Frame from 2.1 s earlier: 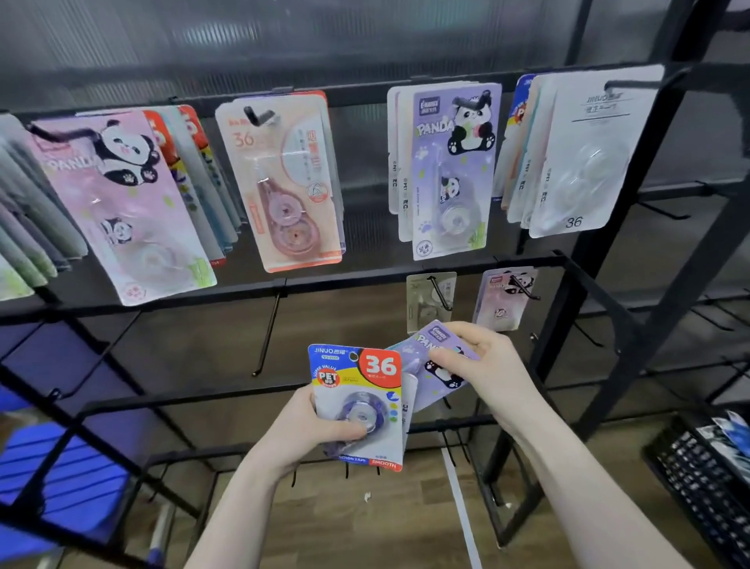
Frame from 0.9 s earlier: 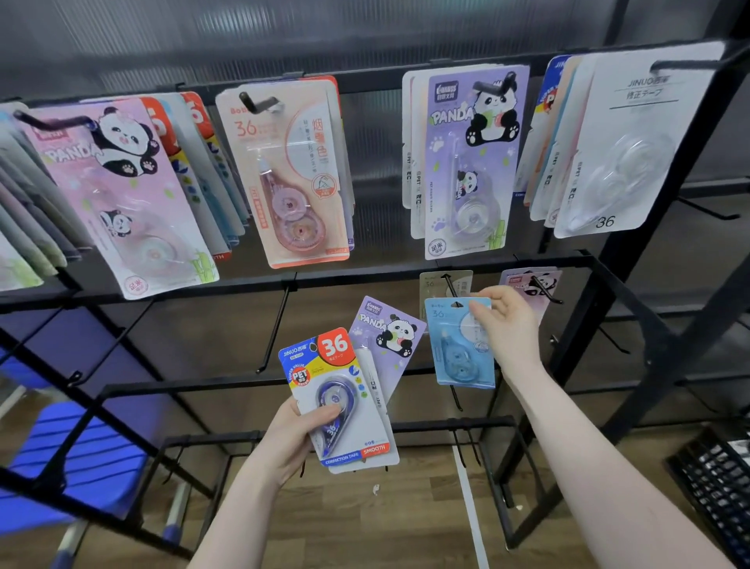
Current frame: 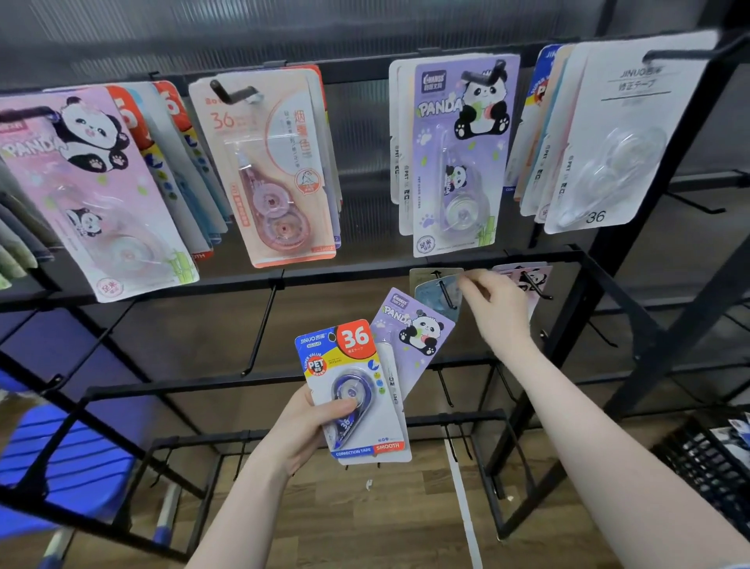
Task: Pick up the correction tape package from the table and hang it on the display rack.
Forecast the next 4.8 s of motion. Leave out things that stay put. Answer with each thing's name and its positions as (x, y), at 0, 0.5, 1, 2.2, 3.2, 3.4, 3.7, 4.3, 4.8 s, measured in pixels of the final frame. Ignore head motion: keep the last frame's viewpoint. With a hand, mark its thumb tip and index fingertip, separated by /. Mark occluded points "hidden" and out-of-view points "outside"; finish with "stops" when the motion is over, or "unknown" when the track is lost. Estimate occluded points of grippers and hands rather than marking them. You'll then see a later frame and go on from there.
purple panda correction tape package: (408, 338) (438, 352) (456, 339) (430, 312) (468, 301) stops
blue and red 36 correction tape package: (349, 391) (371, 386) (350, 383) (349, 395) (547, 381) (554, 362) (541, 346) (530, 309) (526, 302)
white JINUO correction tape package: (393, 399) (411, 397) (390, 395) (386, 407) (555, 469) (520, 423) (488, 414) (479, 381) (485, 385)
left hand: (358, 412)/(363, 389) (381, 405)/(382, 382) (355, 392)/(357, 376) (356, 406)/(357, 386) (581, 405)/(537, 384) (517, 390)/(512, 384) (480, 380)/(475, 380) (468, 350)/(460, 345) (490, 353)/(483, 353)
right hand: (463, 278)/(456, 280) (461, 319)/(456, 321) (462, 300)/(457, 302) (453, 271)/(452, 268) (569, 324)/(567, 323) (583, 308)/(579, 304) (565, 291)/(561, 288) (548, 280)/(542, 279) (519, 314)/(506, 319)

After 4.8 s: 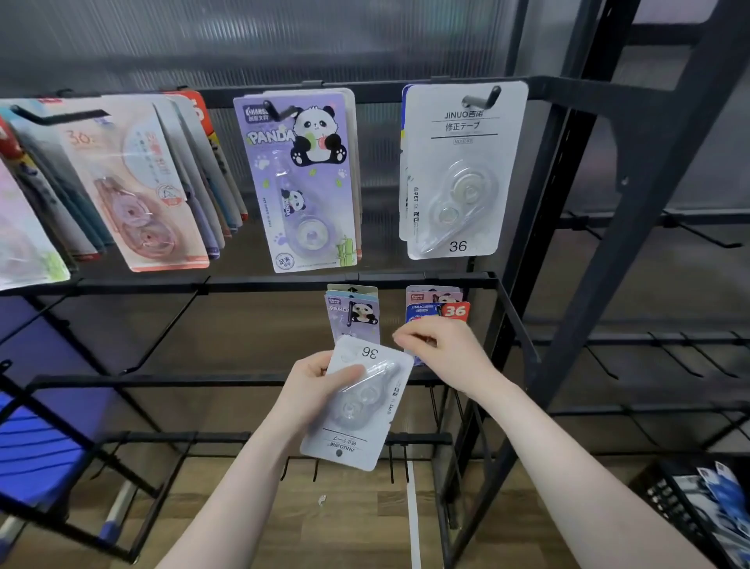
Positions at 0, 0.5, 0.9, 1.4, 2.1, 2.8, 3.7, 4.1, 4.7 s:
white JINUO correction tape package: (357, 402) (361, 389) (374, 362) (343, 352) (345, 345) (352, 328) hidden hidden hidden
left hand: (365, 371)/(363, 370) (336, 377)/(338, 389) (327, 363)/(332, 347) (354, 321)/(355, 318) (355, 320)/(360, 318) (339, 298)/(342, 297) outside unknown
right hand: (399, 335)/(390, 339) (413, 346)/(403, 352) (440, 362)/(433, 362) (421, 384)/(425, 372) (409, 385)/(416, 370) (397, 412)/(406, 390) (57, 541)/(67, 467) outside unknown

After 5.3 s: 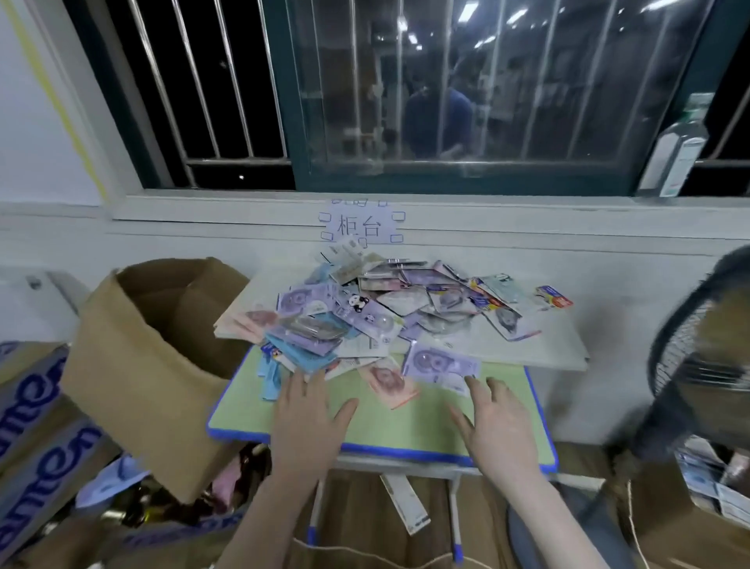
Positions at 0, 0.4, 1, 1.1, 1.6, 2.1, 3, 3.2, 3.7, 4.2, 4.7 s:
purple panda correction tape package: (366, 314) (366, 314) (359, 316) (358, 318) (360, 327) (372, 311) (424, 360) (539, 485) hidden hidden hidden
beige correction tape package: (314, 327) (314, 327) (309, 319) (312, 320) (312, 318) (318, 313) (359, 298) (448, 348) hidden hidden hidden
lavender 36 correction tape package: hidden hidden (334, 347) (335, 346) (327, 352) (322, 351) (345, 356) (420, 419) hidden hidden hidden
left hand: (357, 394)/(318, 369) (325, 332)/(284, 320) (329, 317)/(274, 322) (329, 319)/(273, 323) (329, 316)/(283, 327) (329, 322)/(296, 309) (357, 318)/(346, 288) (431, 372)/(429, 316) unknown
right hand: (454, 438)/(471, 403) (394, 357)/(403, 331) (358, 298)/(368, 286) (356, 303)/(368, 288) (360, 317)/(370, 303) (376, 300)/(379, 302) (446, 339)/(438, 351) (584, 465)/(577, 477) unknown

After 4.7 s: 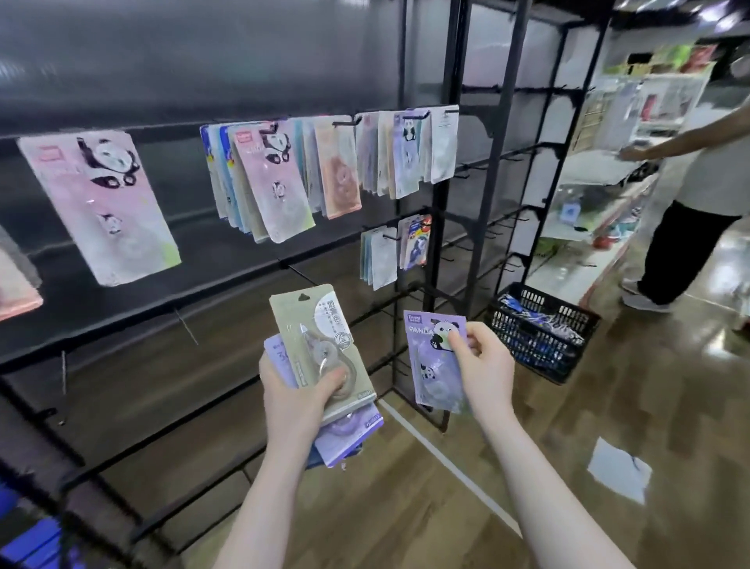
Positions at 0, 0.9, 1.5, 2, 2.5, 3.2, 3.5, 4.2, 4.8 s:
purple panda correction tape package: (437, 361) (415, 256) (391, 263) (394, 251) stops
beige correction tape package: (323, 351) (385, 270) (381, 269) (392, 268) (425, 267) (440, 268) (442, 258) (423, 246) (431, 230)
lavender 36 correction tape package: (343, 427) (417, 305) (412, 297) (419, 300) (454, 295) (466, 293) (445, 286) (436, 281) (447, 278)
light blue 36 correction tape package: (319, 458) (422, 306) (416, 298) (417, 303) (452, 300) (481, 303) (468, 306) (462, 301) (468, 304)
left hand: (341, 370)/(297, 347) (409, 267)/(383, 259) (406, 262)/(378, 259) (414, 264)/(385, 257) (443, 253)/(422, 256) (434, 263)/(443, 273) (421, 268)/(431, 277) (411, 262)/(421, 272) (420, 260)/(427, 272)
right hand: (453, 332)/(450, 343) (418, 230)/(420, 235) (399, 237)/(401, 240) (403, 227)/(397, 227) (420, 239)/(418, 235) (441, 236)/(436, 235) (444, 226)/(441, 224) (428, 220)/(428, 222) (432, 239)/(432, 243)

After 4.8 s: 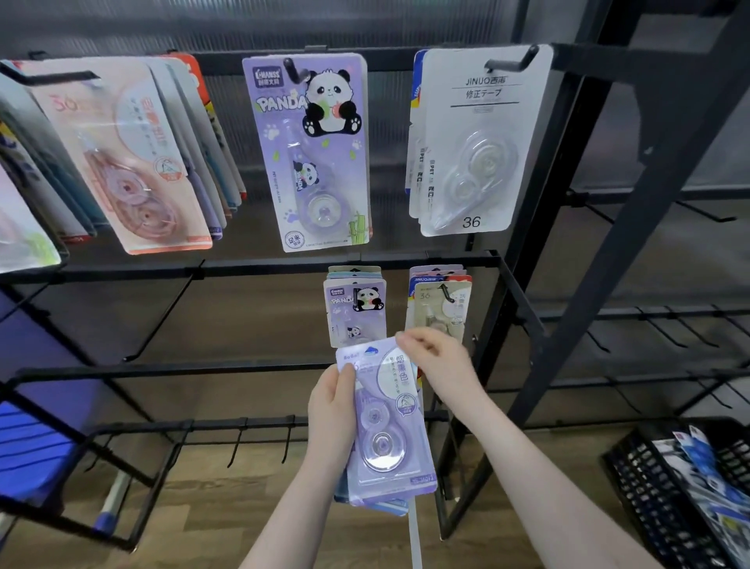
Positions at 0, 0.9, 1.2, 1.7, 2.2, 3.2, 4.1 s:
lavender 36 correction tape package: (386, 420) (378, 410) (354, 389) (359, 344) (350, 329) (359, 296) (359, 296)
light blue 36 correction tape package: (369, 503) (349, 480) (310, 436) (268, 418) (265, 411) (412, 387) (462, 335)
blue and red 36 correction tape package: hidden hidden hidden (288, 345) (285, 343) (324, 367) (357, 340)
left hand: (349, 364)/(357, 388) (350, 401)/(356, 385) (290, 398)/(301, 409) (233, 391)/(246, 398) (234, 380)/(245, 384) (311, 352)/(298, 361) (350, 305)/(342, 300)
right hand: (397, 337)/(394, 345) (384, 341)/(377, 347) (369, 324)/(365, 334) (368, 294)/(361, 294) (374, 288)/(375, 289) (429, 347)/(435, 352) (461, 293)/(458, 294)

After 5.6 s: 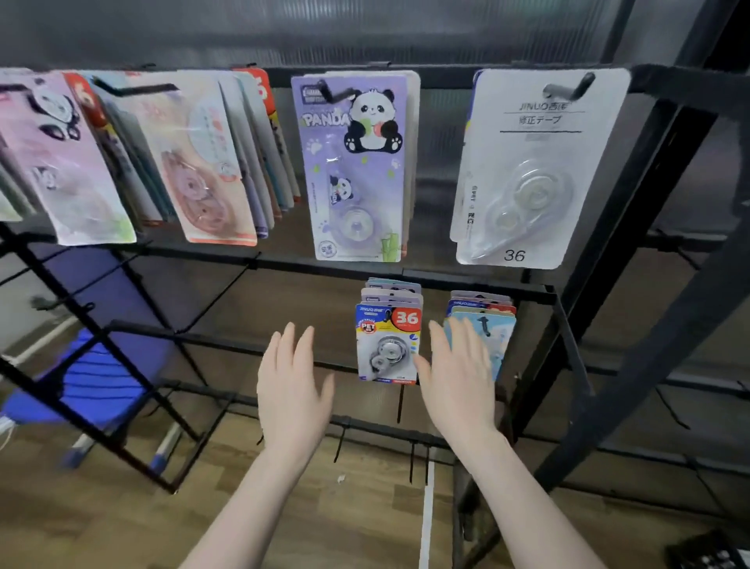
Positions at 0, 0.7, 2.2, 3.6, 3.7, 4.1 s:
left hand: (326, 388)/(307, 341) outside unknown
right hand: (418, 377)/(436, 340) outside outside outside outside outside

